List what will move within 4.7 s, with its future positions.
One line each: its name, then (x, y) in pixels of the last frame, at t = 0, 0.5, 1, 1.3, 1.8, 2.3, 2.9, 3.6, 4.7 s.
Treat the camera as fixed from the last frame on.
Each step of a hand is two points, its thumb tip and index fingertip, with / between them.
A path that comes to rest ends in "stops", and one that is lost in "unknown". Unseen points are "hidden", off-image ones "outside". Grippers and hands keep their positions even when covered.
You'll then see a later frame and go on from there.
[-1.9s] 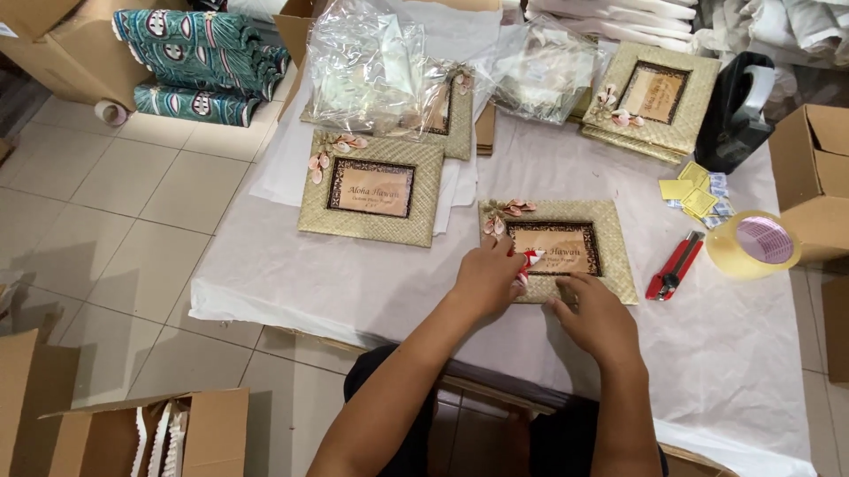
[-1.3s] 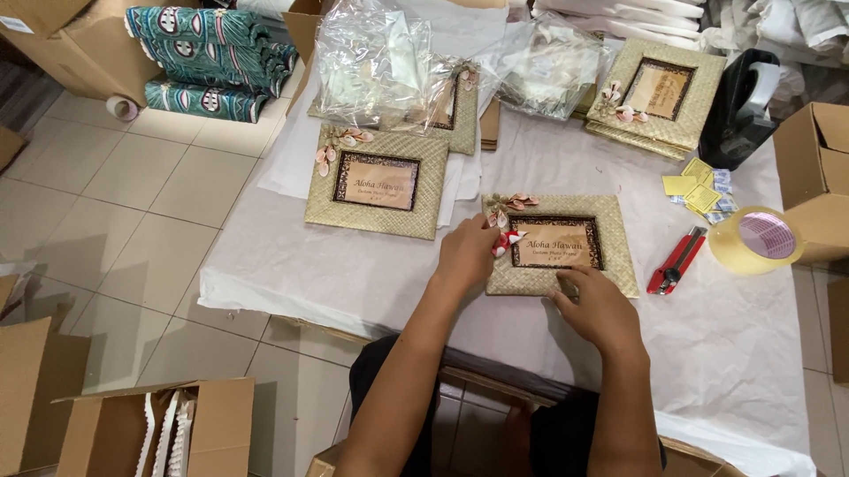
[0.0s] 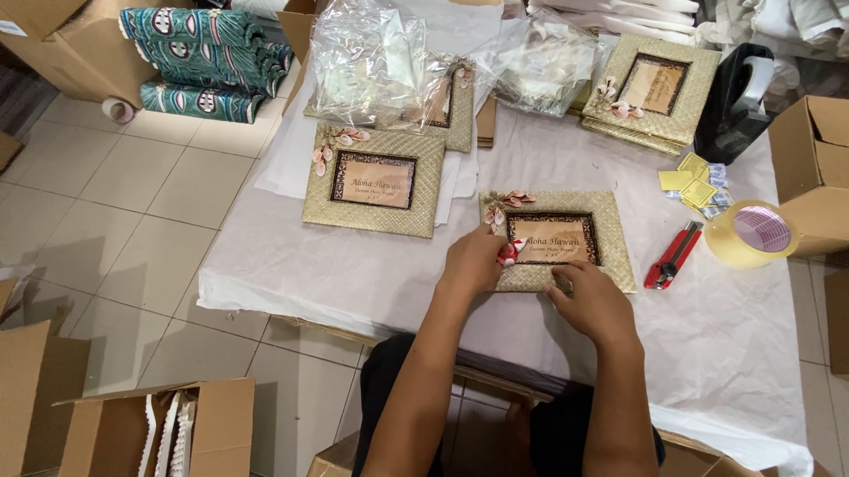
small red and white cloth: (511, 252) (496, 235) (511, 243) (497, 229) (519, 246) (506, 246) (508, 222) (511, 241) (504, 252)
left hand: (495, 261)/(503, 262) (477, 251)/(482, 247) (491, 253)/(497, 251) (482, 246)/(485, 242) (498, 255)/(506, 256) (485, 258)/(493, 256) (496, 245)/(500, 238) (488, 262)/(495, 253) (482, 258)/(492, 255)

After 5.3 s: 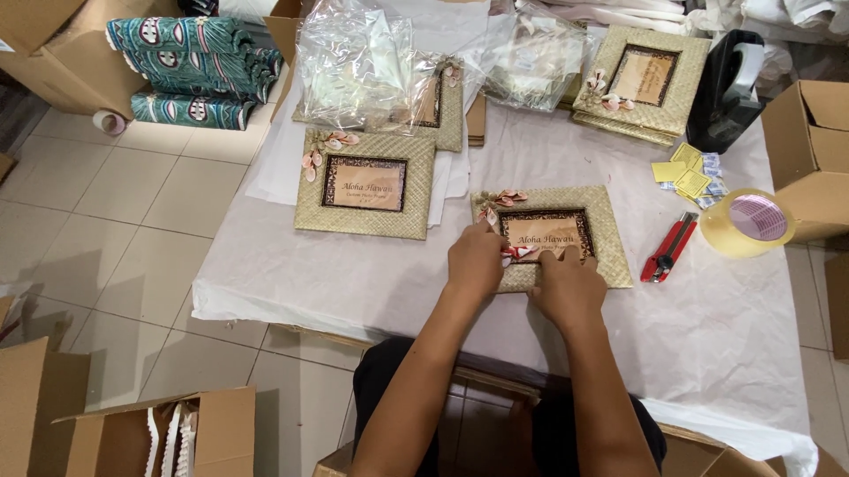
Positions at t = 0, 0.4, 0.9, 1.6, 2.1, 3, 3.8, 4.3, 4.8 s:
small red and white cloth: (515, 253) (505, 249) (482, 243) (509, 248) (488, 242) (501, 243) (502, 243) (483, 241) (505, 244)
left hand: (495, 255)/(503, 255) (487, 254)/(494, 252) (465, 255)/(470, 253) (494, 254)/(498, 255) (470, 256)/(473, 247) (483, 254)/(490, 253) (482, 250)/(490, 249) (465, 252)/(472, 248) (488, 253)/(496, 252)

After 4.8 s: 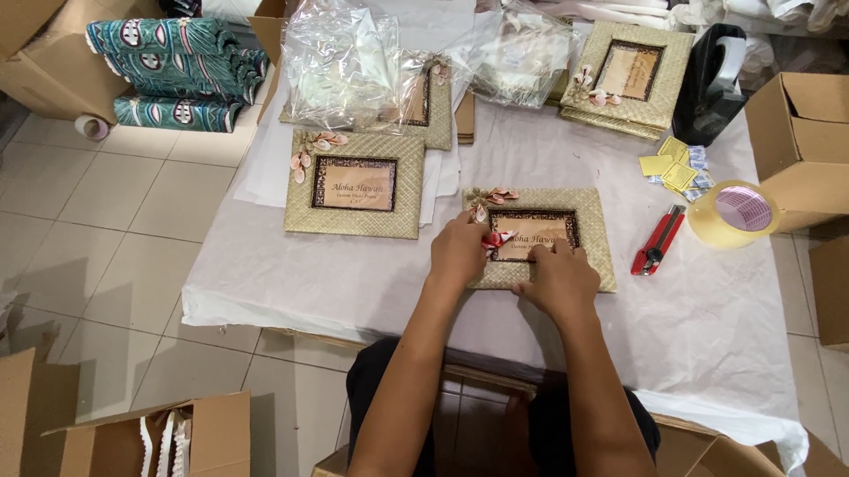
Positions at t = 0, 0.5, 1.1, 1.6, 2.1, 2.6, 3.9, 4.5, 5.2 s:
small red and white cloth: (495, 240) (475, 237) (486, 226) (475, 233) (487, 220) (482, 236) (483, 242) (480, 250) (459, 238)
left hand: (479, 249)/(487, 248) (460, 248)/(468, 243) (477, 241)/(475, 237) (471, 250)/(465, 245) (480, 234)/(485, 213) (475, 248)/(477, 240) (470, 250)/(475, 244) (485, 269)/(487, 283) (503, 400)/(519, 390)
right hand: (519, 288)/(532, 261) (520, 288)/(533, 261) (521, 287)/(532, 261) (522, 287)/(534, 261) (518, 287)/(534, 260) (521, 288)/(533, 261) (518, 274)/(531, 250) (494, 255)/(494, 254) (469, 248)/(465, 239)

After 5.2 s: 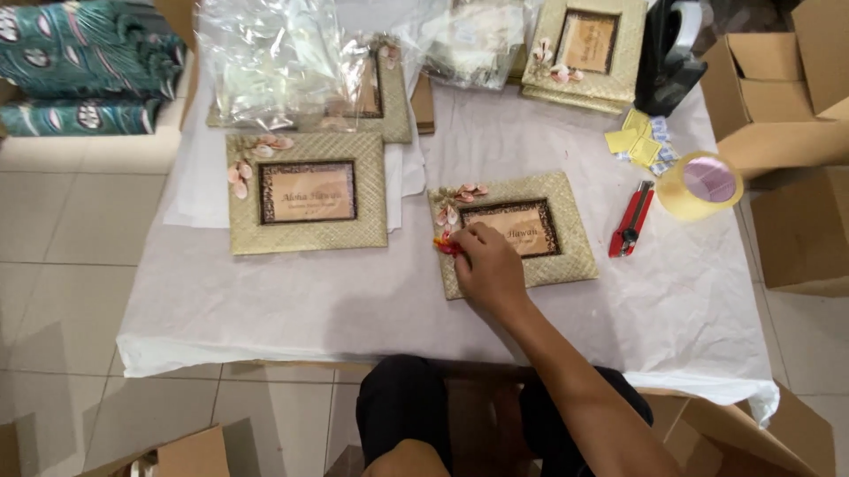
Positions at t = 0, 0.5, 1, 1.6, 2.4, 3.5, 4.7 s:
woven photo frame with shell flowers: (512, 233) (512, 233) (512, 233) (512, 233) (512, 233) (527, 233) (531, 205)
small red and white cloth: (447, 245) (447, 245) (471, 244) (479, 237) (466, 247) (471, 244) (482, 221)
left hand: (519, 428)/(533, 412) (458, 419)/(471, 408) (450, 425)/(469, 407) outside/(367, 474) (299, 249)/(317, 214) (455, 217)/(458, 213) (451, 200)/(462, 196)
right hand: (459, 254)/(453, 246) (456, 255)/(449, 251) (477, 261)/(469, 256) (487, 248)/(481, 241) (468, 259)/(465, 254) (477, 257)/(468, 251) (494, 235)/(484, 222)

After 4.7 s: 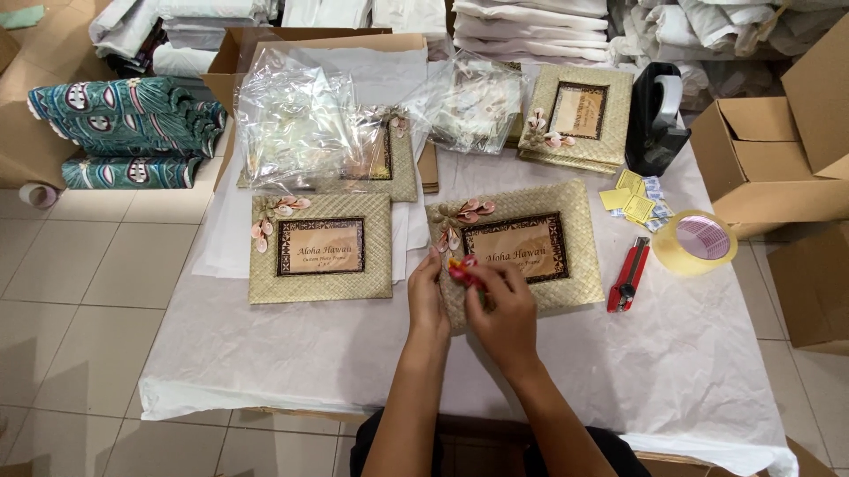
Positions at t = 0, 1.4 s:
woven photo frame with shell flowers: (515, 252) (497, 220)
small red and white cloth: (463, 270) (433, 286)
left hand: (436, 247)/(447, 242) (417, 241)/(426, 234)
right hand: (475, 284)/(464, 272) (445, 296)/(437, 281)

